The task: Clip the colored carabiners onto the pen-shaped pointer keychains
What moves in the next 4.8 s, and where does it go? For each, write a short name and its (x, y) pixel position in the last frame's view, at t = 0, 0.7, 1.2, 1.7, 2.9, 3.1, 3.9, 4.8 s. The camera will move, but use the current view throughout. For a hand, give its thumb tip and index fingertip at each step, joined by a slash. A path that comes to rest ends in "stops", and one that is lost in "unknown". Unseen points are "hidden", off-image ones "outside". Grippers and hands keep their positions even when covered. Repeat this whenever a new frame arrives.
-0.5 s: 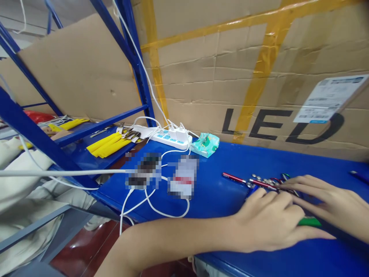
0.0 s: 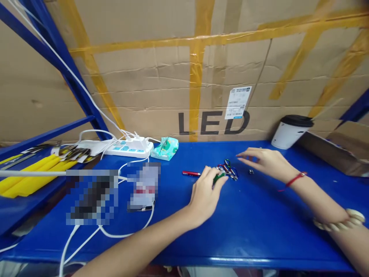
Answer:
green pen-shaped pointer: (219, 177) (217, 181) (224, 183) (223, 182) (222, 184) (222, 183) (219, 185) (220, 189)
left hand: (224, 175)/(224, 180) (224, 176)/(227, 183) (230, 180)/(235, 189) (228, 181)/(234, 188) (227, 182)/(227, 194) (227, 182)/(229, 189) (224, 184)/(230, 183) (224, 191)/(229, 194)
right hand: (240, 158)/(237, 157) (228, 176)/(225, 174) (226, 174)/(225, 174) (224, 176)/(224, 175) (233, 184)/(226, 184) (233, 183)/(225, 181) (229, 186)/(224, 181) (224, 173)/(215, 170)

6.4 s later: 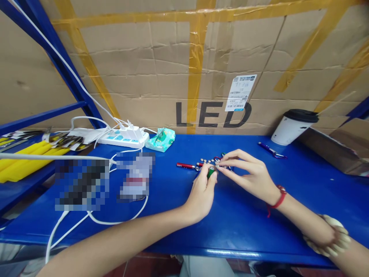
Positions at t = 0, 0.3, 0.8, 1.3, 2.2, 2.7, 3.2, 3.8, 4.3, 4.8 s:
green pen-shaped pointer: (210, 173) (211, 176) (211, 177) (210, 176) (206, 180) (209, 178) stops
left hand: (217, 172)/(221, 168) (219, 174)/(225, 167) (217, 176)/(221, 172) (217, 173)/(220, 176) (218, 177)/(208, 185) (215, 182)/(213, 183) (218, 177)/(211, 183) stops
right hand: (222, 169)/(216, 168) (223, 173)/(217, 170) (222, 174)/(217, 174) (224, 166)/(218, 163) (219, 165)/(219, 166) (216, 176)/(211, 175) (228, 160)/(227, 159) (223, 167)/(221, 167) (222, 168)/(224, 166) (221, 167)/(226, 166)

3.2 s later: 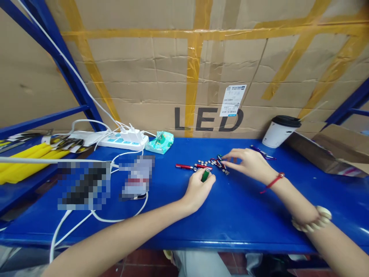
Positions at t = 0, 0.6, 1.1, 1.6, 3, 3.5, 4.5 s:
green pen-shaped pointer: (205, 175) (205, 176) (206, 177) (206, 176) (214, 186) (212, 184) (209, 178)
small silver pointer end cap: hidden (218, 166) (220, 167) (221, 167) (224, 181) (220, 180) (219, 173)
left hand: (214, 175)/(208, 181) (212, 176)/(207, 181) (213, 177)/(208, 183) (212, 175)/(209, 182) (222, 183)/(226, 190) (219, 182)/(223, 188) (214, 174)/(219, 177)
right hand: (223, 160)/(222, 160) (219, 167)/(217, 168) (218, 168)/(220, 167) (217, 167)/(221, 167) (220, 181)/(225, 181) (219, 180)/(226, 182) (222, 172)/(219, 170)

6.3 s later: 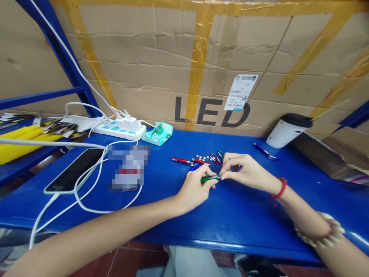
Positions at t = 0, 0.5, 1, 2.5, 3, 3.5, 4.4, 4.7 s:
small silver pointer end cap: (220, 177) (217, 171) (219, 174) (217, 170) (220, 174) (222, 179) (220, 179) hidden
left hand: (216, 180)/(212, 181) (215, 175)/(217, 172) (217, 177)/(216, 178) (213, 172)/(218, 170) (215, 176)/(222, 180) (216, 182)/(221, 178) (217, 182)/(220, 181) (217, 176)/(219, 176)
right hand: (217, 176)/(221, 177) (217, 171)/(219, 173) (219, 172)/(221, 174) (221, 170)/(218, 169) (222, 173)/(221, 175) (219, 179)/(223, 178) (218, 177)/(226, 187) (218, 174)/(219, 181)

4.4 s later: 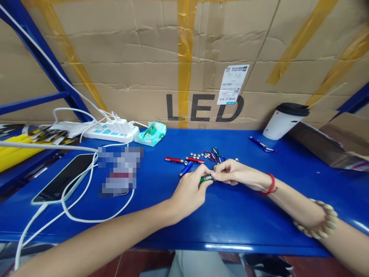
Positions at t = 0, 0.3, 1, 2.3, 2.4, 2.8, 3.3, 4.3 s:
green pen-shaped pointer: (205, 178) (201, 175) (203, 174) (199, 169) (200, 170) (202, 181) (205, 181) (201, 175)
left hand: (210, 180)/(213, 179) (209, 174)/(211, 174) (213, 171)/(215, 172) (206, 168)/(208, 168) (206, 169)/(208, 169) (211, 177)/(212, 176) (214, 180)/(213, 178) (209, 175)/(209, 173)
right hand: (209, 176)/(219, 184) (209, 172)/(212, 179) (217, 165)/(220, 165) (228, 158)/(226, 157) (228, 158)/(225, 156) (228, 156)/(224, 154) (230, 156)/(225, 154) (225, 155)/(222, 152)

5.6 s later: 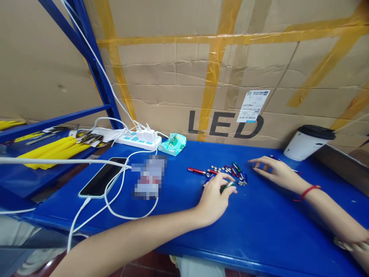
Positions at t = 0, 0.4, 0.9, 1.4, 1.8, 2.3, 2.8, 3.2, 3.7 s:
green pen-shaped pointer: (227, 186) (227, 189) (231, 189) (224, 178) (209, 168) (212, 177) (211, 176) (213, 180) (213, 180)
left hand: (234, 187)/(235, 183) (236, 189)/(239, 187) (238, 190)/(243, 191) (231, 179)/(233, 176) (214, 168)/(217, 170) (217, 177)/(218, 176) (218, 178)/(221, 176) (218, 181)/(222, 181) (218, 181)/(220, 183)
right hand: (253, 168)/(248, 163) (254, 169)/(249, 164) (255, 162)/(246, 158) (232, 164)/(225, 157) (220, 162)/(209, 156) (226, 166)/(215, 154) (222, 173)/(214, 162) (220, 179)/(221, 180) (218, 180)/(222, 185)

